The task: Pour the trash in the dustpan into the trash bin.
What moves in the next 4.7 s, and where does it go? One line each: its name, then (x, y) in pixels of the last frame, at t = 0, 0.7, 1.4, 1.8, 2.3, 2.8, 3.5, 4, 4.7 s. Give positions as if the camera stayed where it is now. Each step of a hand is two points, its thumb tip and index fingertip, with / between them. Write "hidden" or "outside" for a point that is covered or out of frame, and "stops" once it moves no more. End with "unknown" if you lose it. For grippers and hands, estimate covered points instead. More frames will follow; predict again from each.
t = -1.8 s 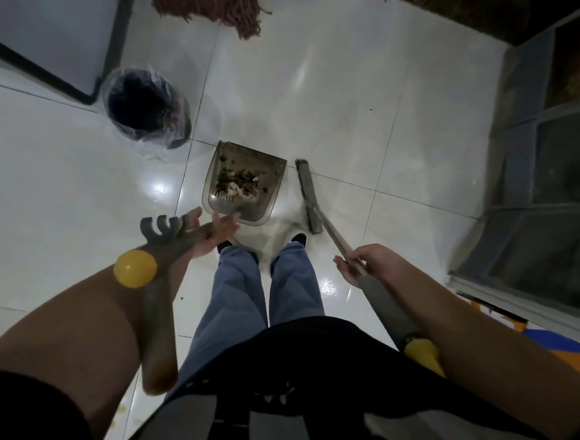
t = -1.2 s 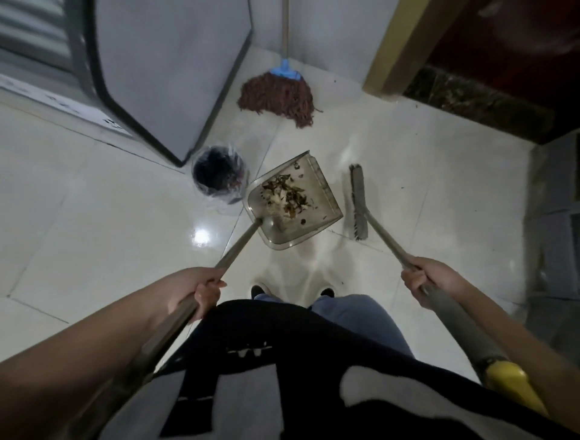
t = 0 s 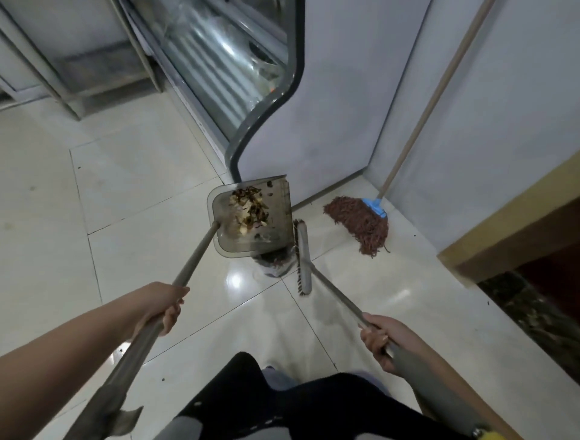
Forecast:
long-handled translucent dustpan: (249, 220) (265, 221) (265, 220) (267, 215) (260, 220) (268, 218) (277, 215) (280, 212) (274, 212)
gray broom with yellow tip: (317, 272) (335, 240) (336, 248) (332, 251) (335, 250) (338, 242) (328, 259) (324, 252) (330, 253)
pile of trash scraps: (249, 209) (259, 240) (263, 251) (266, 253) (268, 259) stops
left hand: (188, 288)/(181, 302) (246, 307)/(248, 317) (241, 306)/(239, 314) (232, 307)/(229, 314) (230, 309)/(228, 322) (234, 299)/(232, 308) (234, 295)/(232, 303) stops
right hand: (359, 314)/(365, 324) (381, 263)/(393, 268) (381, 269)/(386, 273) (380, 269)/(385, 272) (388, 275)/(396, 279) (419, 285)/(422, 288) (382, 286)/(391, 289) (370, 282)/(368, 286) (377, 288)/(384, 291)

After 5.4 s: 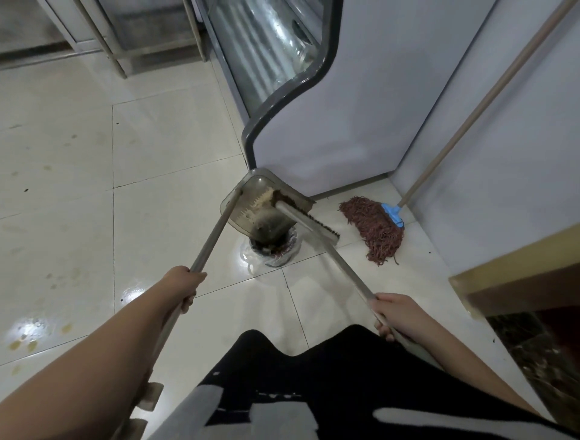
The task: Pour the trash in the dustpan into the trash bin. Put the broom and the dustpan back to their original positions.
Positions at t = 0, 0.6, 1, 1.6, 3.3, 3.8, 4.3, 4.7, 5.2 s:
long-handled translucent dustpan: (261, 203) (261, 214) (269, 198) (325, 212) (323, 218) (322, 230) (320, 242) (328, 242) (328, 242)
gray broom with yellow tip: (326, 245) (323, 270) (315, 258) (423, 241) (382, 162) (360, 149) (349, 157) (347, 145) (332, 134)
left hand: (202, 276)/(196, 285) (187, 283)/(180, 293) (189, 271)/(183, 285) (311, 262)/(312, 271) (358, 169)/(372, 166) unknown
right hand: (368, 303)/(366, 312) (364, 328)/(369, 334) (382, 324)/(384, 341) (520, 292)/(514, 298) (388, 147)/(394, 146) (363, 115)/(358, 128) (356, 113)/(348, 135) (356, 99)/(344, 117) (346, 90)/(329, 114)

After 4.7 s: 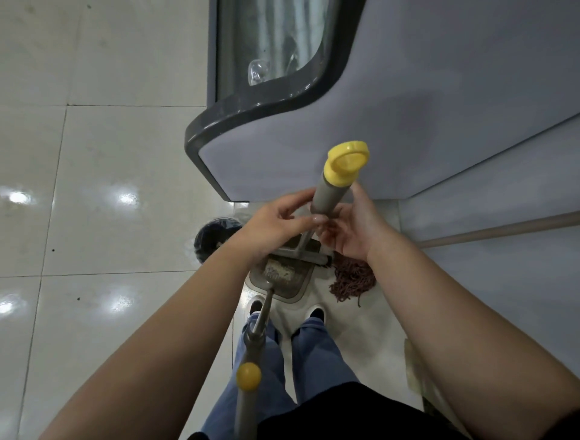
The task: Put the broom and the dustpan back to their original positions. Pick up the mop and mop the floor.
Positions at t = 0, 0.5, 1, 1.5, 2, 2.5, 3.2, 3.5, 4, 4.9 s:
gray broom with yellow tip: (306, 238) (293, 207) (292, 192) (269, 158) stops
brown string mop with blue fittings: (355, 274) (355, 274) (355, 274) (355, 274) (355, 274) (355, 274) (476, 271) (529, 297) outside outside
left hand: (319, 217)/(322, 191) (303, 147)/(308, 153) (294, 114)/(273, 114) (359, 165)/(349, 171) outside/(566, 239) outside outside outside outside unknown
right hand: (344, 175)/(306, 208) (336, 148)/(301, 169) (342, 121)/(323, 137) (468, 184)/(418, 188) outside outside outside outside unknown

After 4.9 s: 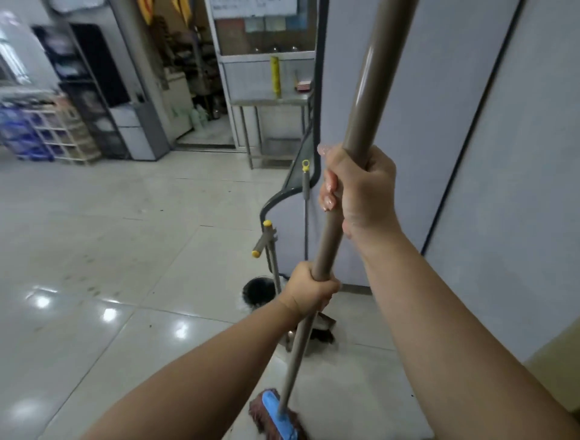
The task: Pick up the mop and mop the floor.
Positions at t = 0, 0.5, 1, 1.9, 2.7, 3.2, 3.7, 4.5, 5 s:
brown string mop with blue fittings: (281, 413) (169, 405) (165, 403) (172, 404) (184, 419) (177, 398) (186, 270) (203, 301) (178, 315)
left hand: (336, 287)/(327, 289) (168, 315)/(164, 314) (57, 271)/(36, 279) outside outside outside outside outside outside
right hand: (318, 149)/(328, 167) (45, 167)/(59, 183) outside outside outside outside (111, 375)/(113, 375) (46, 351)/(46, 370) outside

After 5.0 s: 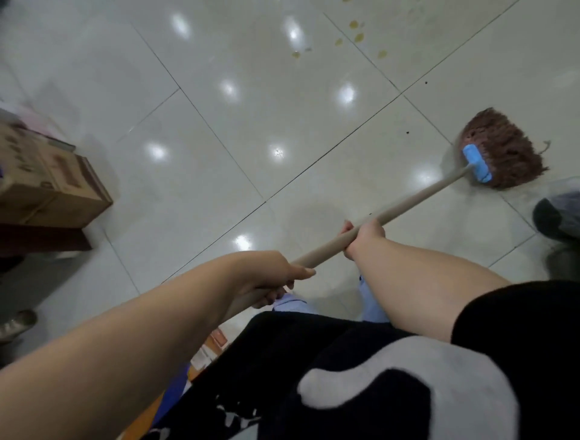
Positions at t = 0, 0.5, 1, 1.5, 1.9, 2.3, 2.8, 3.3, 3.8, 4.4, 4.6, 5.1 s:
brown string mop with blue fittings: (477, 163) (332, 236) (493, 151) outside outside outside outside outside outside outside outside outside
left hand: (314, 271)/(289, 287) (173, 331)/(142, 357) (341, 231)/(309, 249) outside/(564, 93) outside outside outside outside outside outside outside outside
right hand: (365, 218)/(358, 219) (251, 269)/(237, 275) (378, 198)/(367, 201) (550, 91)/(549, 88) outside outside outside outside outside outside outside outside

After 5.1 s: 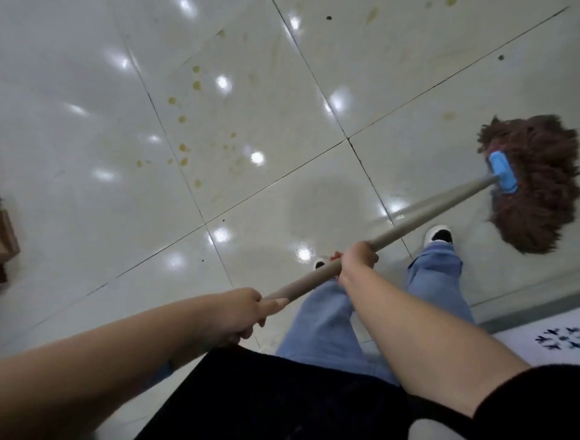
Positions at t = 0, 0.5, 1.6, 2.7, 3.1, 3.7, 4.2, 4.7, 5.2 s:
brown string mop with blue fittings: (503, 172) outside (325, 174) outside (435, 98) (181, 199) (280, 152) (305, 150) (112, 242)
left hand: (288, 297)/(260, 323) outside (165, 257)/(137, 273) (475, 151)/(447, 167) (309, 186)/(286, 205) (79, 279)/(54, 295) (170, 239)/(143, 254) (245, 232)/(221, 246) (48, 298)/(28, 310)
right hand: (364, 241)/(353, 247) outside (241, 212)/(229, 226) (516, 115)/(493, 128) (366, 159)/(355, 161) (157, 241)/(138, 249) (238, 200)/(228, 206) (307, 198)/(300, 197) (119, 261)/(112, 267)

